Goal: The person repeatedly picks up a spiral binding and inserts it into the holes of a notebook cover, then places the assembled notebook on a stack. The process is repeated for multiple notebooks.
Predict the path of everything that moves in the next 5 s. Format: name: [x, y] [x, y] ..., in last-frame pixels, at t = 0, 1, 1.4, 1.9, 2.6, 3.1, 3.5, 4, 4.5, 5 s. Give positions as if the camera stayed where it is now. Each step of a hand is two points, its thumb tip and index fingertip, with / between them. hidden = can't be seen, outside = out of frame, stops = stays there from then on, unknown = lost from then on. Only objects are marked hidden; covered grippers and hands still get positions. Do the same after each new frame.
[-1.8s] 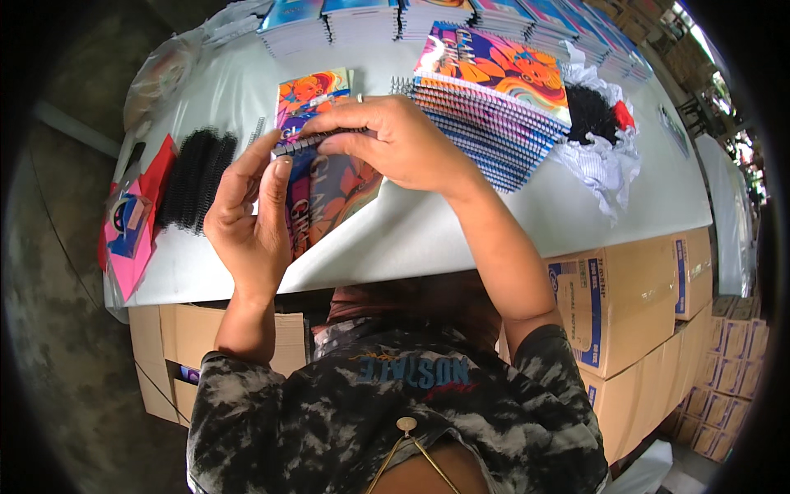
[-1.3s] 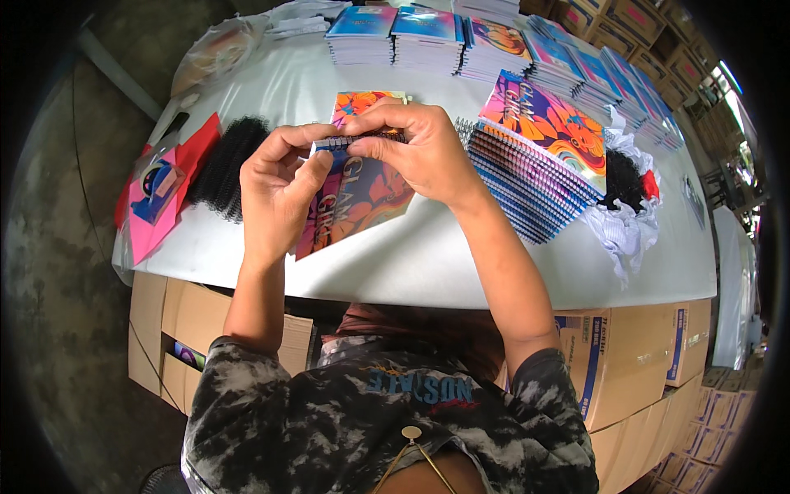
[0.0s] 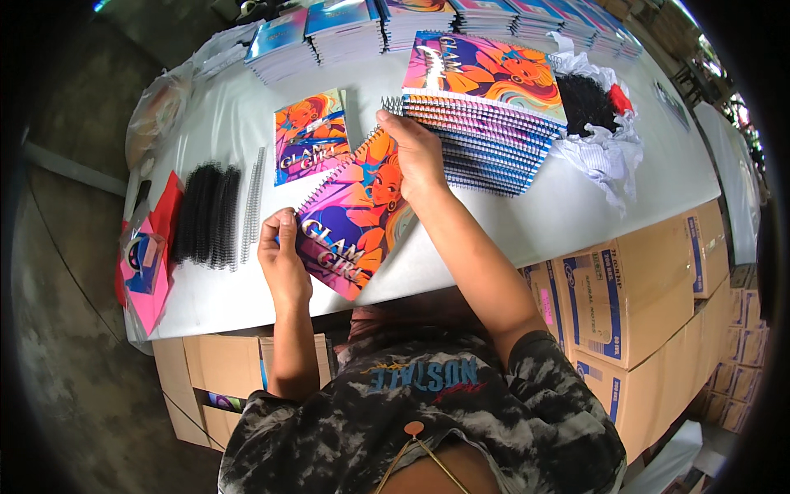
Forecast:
Glam Girl notebook: [353, 212] [536, 91] [484, 77] [485, 68] [486, 67] [480, 69] stops
Glam Girl notebook: [311, 136] [311, 136] [311, 136] [311, 136] [311, 136] [311, 136] [306, 140] [344, 226] [399, 209] [387, 212]
black spiral coil: [343, 164] outside [486, 108] [481, 100] [478, 99] [470, 95] stops
left hand: [285, 216]/[293, 214] [482, 15]/[474, 32] [485, 138]/[482, 133] [395, 53]/[392, 87] [377, 76]/[393, 102] [363, 100]/[362, 102] [278, 174]/[280, 160] [318, 241]/[273, 196] [355, 227]/[348, 203] [249, 191]/[242, 193]
right hand: [381, 113]/[377, 119] [641, 91]/[627, 65] [548, 112]/[539, 95] [561, 106]/[557, 96] [553, 114]/[556, 108] [562, 141]/[567, 131] [486, 212]/[484, 200] [393, 234]/[387, 220] [436, 210]/[437, 191] [439, 210]/[434, 187]

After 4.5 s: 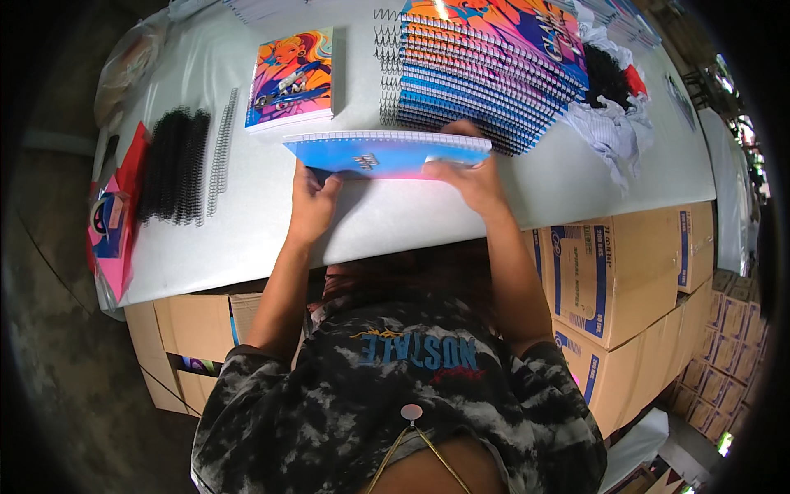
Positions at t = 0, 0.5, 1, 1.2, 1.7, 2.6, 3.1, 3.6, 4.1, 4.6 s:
Glam Girl notebook: [388, 156] [379, 157] [380, 146] [381, 148] [380, 150] [371, 177] [366, 209] [369, 198] [373, 188] [362, 196]
black spiral coil: [228, 142] [215, 137] [221, 158] [247, 138] [248, 133] [275, 130] [263, 162] [272, 158] [299, 144] [326, 164]
left hand: [334, 175]/[327, 147] [219, 135]/[211, 139] [240, 140]/[256, 128] [273, 129]/[286, 140] [272, 112]/[279, 130] [336, 202]/[292, 128] [317, 200]/[252, 129] [354, 235]/[318, 159] [366, 244]/[343, 172] [395, 225]/[365, 139]
right hand: [429, 160]/[433, 139] [433, 160]/[429, 135] [434, 146]/[430, 123] [435, 149]/[430, 126] [433, 154]/[428, 132] [418, 189]/[407, 167] [399, 217]/[389, 192] [405, 208]/[391, 185] [397, 205]/[387, 179] [380, 212]/[369, 181]

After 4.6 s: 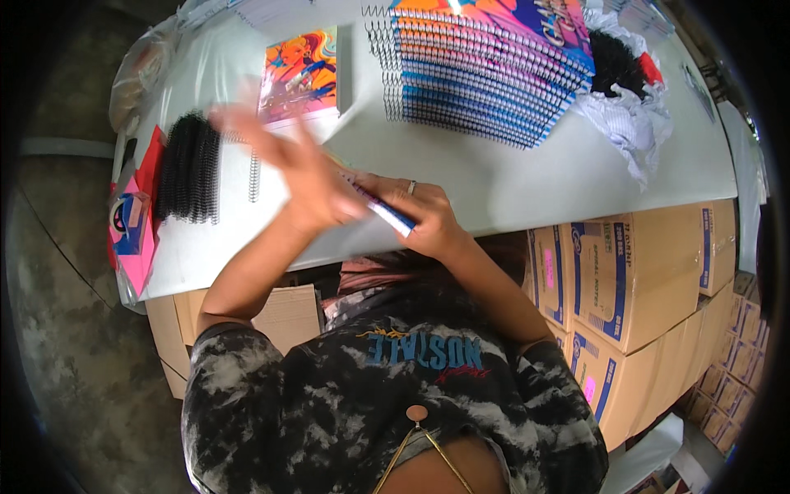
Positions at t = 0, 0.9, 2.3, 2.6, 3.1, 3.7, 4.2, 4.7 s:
Glam Girl notebook: [360, 195] [302, 162] outside outside stops
black spiral coil: [315, 167] [297, 149] outside outside stops
blue-handled pliers: [298, 93] [298, 93] [298, 93] [298, 93] [285, 105] [301, 101] [314, 89] [283, 84]
left hand: [396, 222]/[360, 139] [343, 253]/[287, 172] outside outside/[382, 3] [294, 128]/[301, 101] [302, 115]/[302, 94] [305, 107]/[305, 94] [260, 103]/[256, 93]
right hand: [383, 209]/[368, 180] [307, 267]/[284, 168] [588, 50]/[587, 36] [574, 45]/[575, 35] [545, 166]/[568, 150] [454, 176]/[453, 160] [451, 184]/[453, 173] [428, 405]/[381, 391]

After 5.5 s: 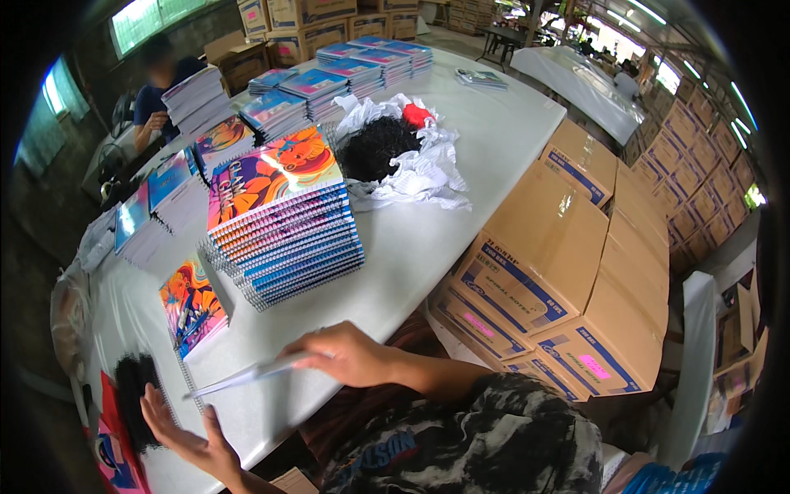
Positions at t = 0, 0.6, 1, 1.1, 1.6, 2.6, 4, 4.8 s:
Glam Girl notebook: [247, 373] [273, 356] [271, 354] [276, 345] [274, 345] [267, 356] [273, 368] [255, 395]
black spiral coil: [189, 377] [193, 353] [166, 376] [172, 361] [200, 367] [195, 370] [200, 369] [205, 398]
left hand: [210, 407]/[173, 391] [206, 368]/[193, 360] [169, 380]/[159, 367] [175, 378]/[169, 360] [199, 362]/[212, 371] [210, 373]/[201, 352] [226, 373]/[185, 333] [193, 354]/[182, 337]
right hand: [302, 368]/[290, 354] [318, 341]/[310, 333] [317, 333]/[301, 320] [318, 326]/[302, 312] [314, 325]/[301, 312] [309, 342]/[290, 332] [315, 354]/[291, 344] [305, 389]/[283, 384]

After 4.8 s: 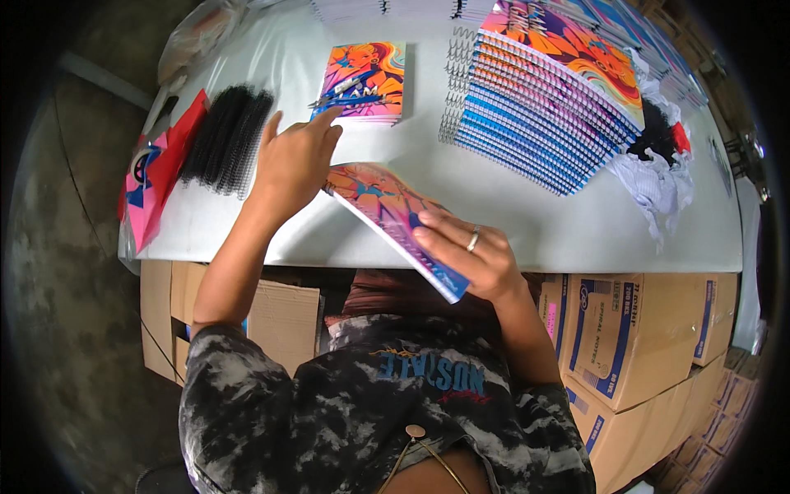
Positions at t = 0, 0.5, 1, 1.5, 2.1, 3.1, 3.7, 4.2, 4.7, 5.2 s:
Glam Girl notebook: [393, 222] [411, 208] [418, 214] [404, 234] [409, 228] [411, 204] [405, 221] [381, 178] [374, 251] [379, 227]
black spiral coil: [302, 173] [311, 148] [325, 153] [318, 185] [349, 189] [372, 163] [337, 175] [363, 165] [374, 158] [428, 180]
left hand: [337, 123]/[336, 99] [357, 114]/[285, 42] [380, 256]/[349, 174] [352, 215]/[290, 150] [409, 254]/[375, 157] [422, 113]/outside [415, 316]/[433, 270] [438, 283]/[411, 196] [305, 157]/[316, 144] [359, 160]/[352, 147]
right hand: [432, 253]/[421, 232] [457, 225]/[449, 201] [442, 239]/[437, 216] [430, 243]/[426, 219] [421, 225]/[412, 200] [432, 214]/[426, 183] [419, 236]/[407, 203] [402, 220]/[402, 182] [362, 171]/[375, 172] [396, 181]/[412, 166]

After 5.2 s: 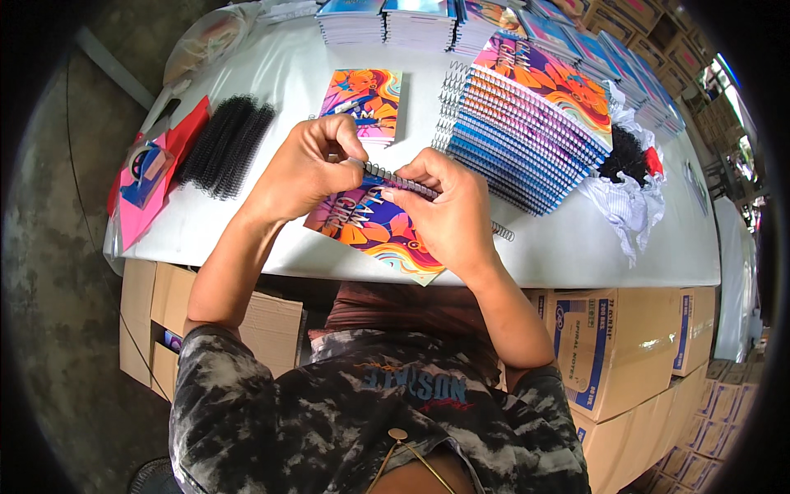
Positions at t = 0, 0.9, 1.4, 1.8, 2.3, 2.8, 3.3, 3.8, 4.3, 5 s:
Glam Girl notebook: [377, 228] [555, 78] stops
Glam Girl notebook: [363, 103] [363, 103] [363, 103] [363, 103] [354, 35] [366, 188] [418, 202] [426, 192] [433, 201] [445, 192]
black spiral coil: [420, 191] [541, 97] stops
black spiral coil: [311, 155] [311, 155] [311, 155] [311, 155] [311, 155] [311, 155] [311, 155] [311, 155] [311, 155] [305, 198]
left hand: [361, 170]/[356, 158] [485, 49]/[469, 54] [377, 117]/[378, 92] [366, 123]/[369, 106] [278, 41]/[286, 48] [300, 191]/[255, 148] [376, 203]/[364, 172] [377, 197]/[370, 166] [361, 207]/[372, 182] [336, 215]/[336, 202]
right hand: [391, 193]/[406, 179] [601, 134]/[610, 126] [572, 200]/[606, 191] [484, 208]/[501, 186] [465, 208]/[472, 186] [411, 203]/[406, 183] [456, 210]/[460, 197] [468, 203]/[467, 194] [468, 213]/[467, 190] [483, 205]/[483, 186]

